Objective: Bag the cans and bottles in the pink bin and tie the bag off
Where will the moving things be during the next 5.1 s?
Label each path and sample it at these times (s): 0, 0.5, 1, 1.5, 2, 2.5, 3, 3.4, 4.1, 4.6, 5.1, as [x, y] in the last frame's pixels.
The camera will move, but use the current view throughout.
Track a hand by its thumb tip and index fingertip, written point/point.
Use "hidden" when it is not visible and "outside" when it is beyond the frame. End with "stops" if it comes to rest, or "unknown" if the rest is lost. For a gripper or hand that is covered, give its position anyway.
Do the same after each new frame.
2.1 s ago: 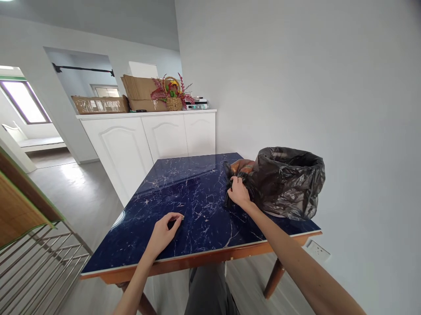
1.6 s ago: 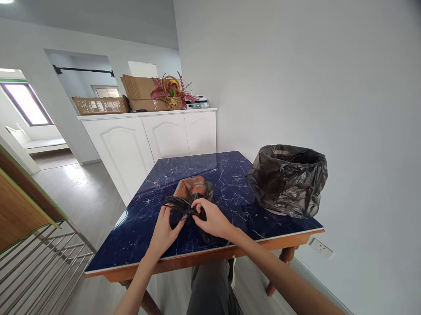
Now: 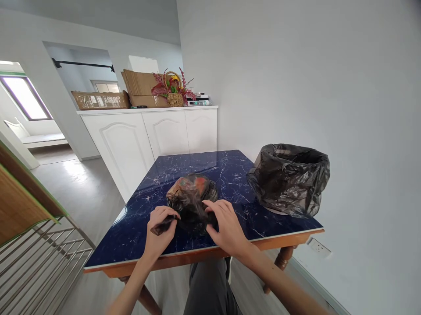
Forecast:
small black plastic bag: [192, 203] [191, 200] [192, 203] [194, 202] [187, 203] [189, 203] [190, 203] [195, 203] [192, 201] [186, 210] [192, 213]
clear bottle with teal cap: hidden [176, 211] [176, 211] [172, 198] [129, 176] [128, 187] [137, 185] stops
clear bottle with teal cap: hidden hidden hidden hidden hidden hidden hidden hidden [212, 212] [204, 217] [194, 204]
left hand: [173, 216]/[176, 217] [177, 225]/[180, 229] [178, 219]/[164, 200] [170, 199]/[166, 196] [105, 154]/[103, 155] [115, 166]/[112, 167] [135, 169]/[124, 166] [182, 196]/[184, 192] [209, 213]/[210, 213] [210, 224]/[199, 216] [193, 209]/[185, 201]
right hand: [213, 219]/[205, 202] [197, 236]/[183, 236] [211, 209]/[207, 193] [222, 204]/[222, 192] [225, 203]/[224, 195] [225, 204]/[223, 197] [225, 204]/[226, 194] [224, 210]/[218, 208] [224, 209]/[220, 207] [219, 219]/[213, 213] [218, 224]/[210, 213]

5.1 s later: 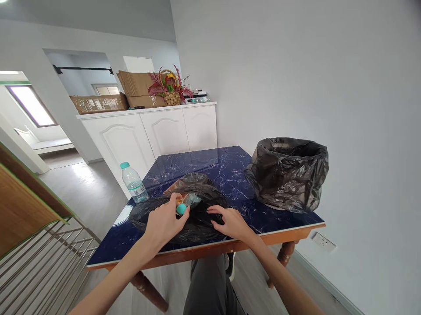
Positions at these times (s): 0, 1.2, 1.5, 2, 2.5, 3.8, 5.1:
small black plastic bag: [187, 212] [182, 214] [181, 214] [188, 212] [192, 211] [183, 215] [193, 204]
clear bottle with teal cap: [189, 203] [121, 198] [122, 193] stops
orange soda can: [178, 198] [178, 198] [178, 198] [178, 207] [179, 205] hidden [117, 215]
left hand: [188, 207]/[181, 200] [122, 175]/[111, 178] [116, 180]/[101, 175] [182, 211]/[168, 211] [181, 209]/[169, 200] unknown
right hand: [214, 221]/[206, 211] [214, 217]/[209, 213] [214, 217]/[209, 213] [214, 216]/[209, 213] [215, 216]/[209, 212] [215, 216]/[210, 213] [219, 212]/[211, 198]

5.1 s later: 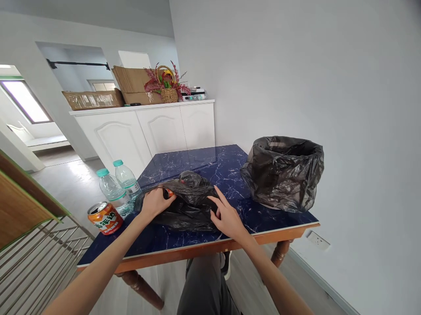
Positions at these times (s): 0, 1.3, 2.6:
small black plastic bag: [187, 204] [192, 225] [194, 209]
orange soda can: [169, 192] [191, 195] [172, 166]
left hand: [174, 194]/[166, 194] [187, 203]/[185, 185] [175, 172]/[166, 162]
right hand: [213, 212]/[206, 198] [221, 205]/[220, 203] [219, 207]/[217, 198]

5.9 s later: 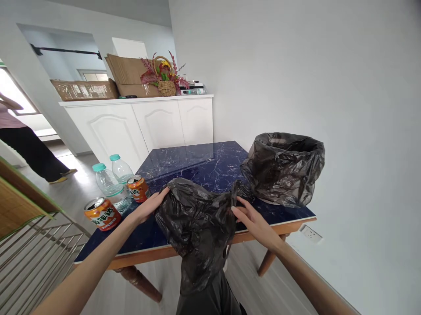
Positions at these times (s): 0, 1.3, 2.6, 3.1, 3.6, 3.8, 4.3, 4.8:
small black plastic bag: [199, 226] [197, 207] [205, 218] [197, 214] [205, 209] [200, 204] [204, 209] [204, 213]
left hand: [173, 187]/[173, 196] [189, 206]/[174, 197] [173, 217]/[172, 201] [165, 249]/[172, 224] [167, 213]/[167, 216] [171, 205]/[171, 194] [178, 220]/[185, 206] [161, 256]/[170, 231]
right hand: [234, 210]/[232, 198] [200, 273]/[183, 242] [207, 187]/[208, 180] [241, 242]/[220, 226] [237, 180]/[238, 170] [201, 204]/[194, 188] [211, 199]/[212, 190] [201, 206]/[193, 194]

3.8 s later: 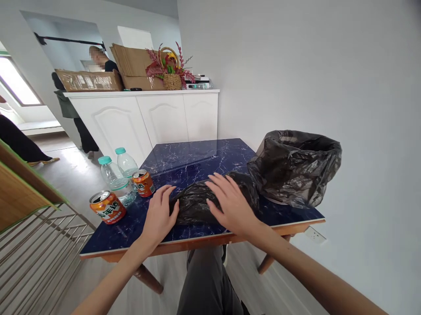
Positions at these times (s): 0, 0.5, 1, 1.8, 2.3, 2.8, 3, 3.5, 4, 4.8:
small black plastic bag: [207, 201] [209, 205] [212, 210] [214, 204] [216, 217] [215, 211] [212, 216] [213, 213] [217, 205] [209, 202]
left hand: [177, 201]/[177, 189] [183, 216]/[190, 202] [166, 252]/[176, 227] [198, 222]/[206, 203] [208, 231]/[215, 215] [197, 244]/[203, 214] [197, 245]/[201, 213] [198, 206]/[198, 199] [201, 199]/[210, 191] [207, 215]/[210, 195]
right hand: [210, 201]/[202, 184] [217, 196]/[217, 187] [209, 203]/[200, 190] [208, 201]/[203, 197] [206, 197]/[199, 184] [201, 234]/[196, 208] [220, 249]/[203, 221] [231, 207]/[230, 188] [207, 214]/[205, 201] [213, 214]/[207, 199]

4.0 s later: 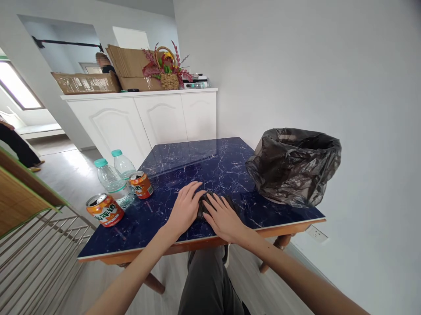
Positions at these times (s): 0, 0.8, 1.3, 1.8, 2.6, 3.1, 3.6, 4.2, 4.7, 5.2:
small black plastic bag: [214, 207] [207, 204] [202, 204] [205, 202] [230, 167] [237, 166] [239, 166] [244, 165] stops
left hand: [199, 200]/[208, 192] [205, 216]/[207, 196] [198, 218]/[202, 198] [176, 219]/[177, 199] [177, 219]/[178, 201] [179, 220]/[179, 203] [178, 220]/[179, 204] [180, 218]/[183, 201] [198, 181]/[196, 174] [197, 182]/[196, 175]
right hand: [205, 215]/[203, 202] [211, 215]/[205, 200] [211, 218]/[206, 201] [201, 237]/[198, 214] [228, 174]/[229, 170] [231, 174]/[243, 170] [229, 168]/[233, 164] [226, 171]/[231, 165] [215, 176]/[214, 171] [214, 176]/[213, 171]

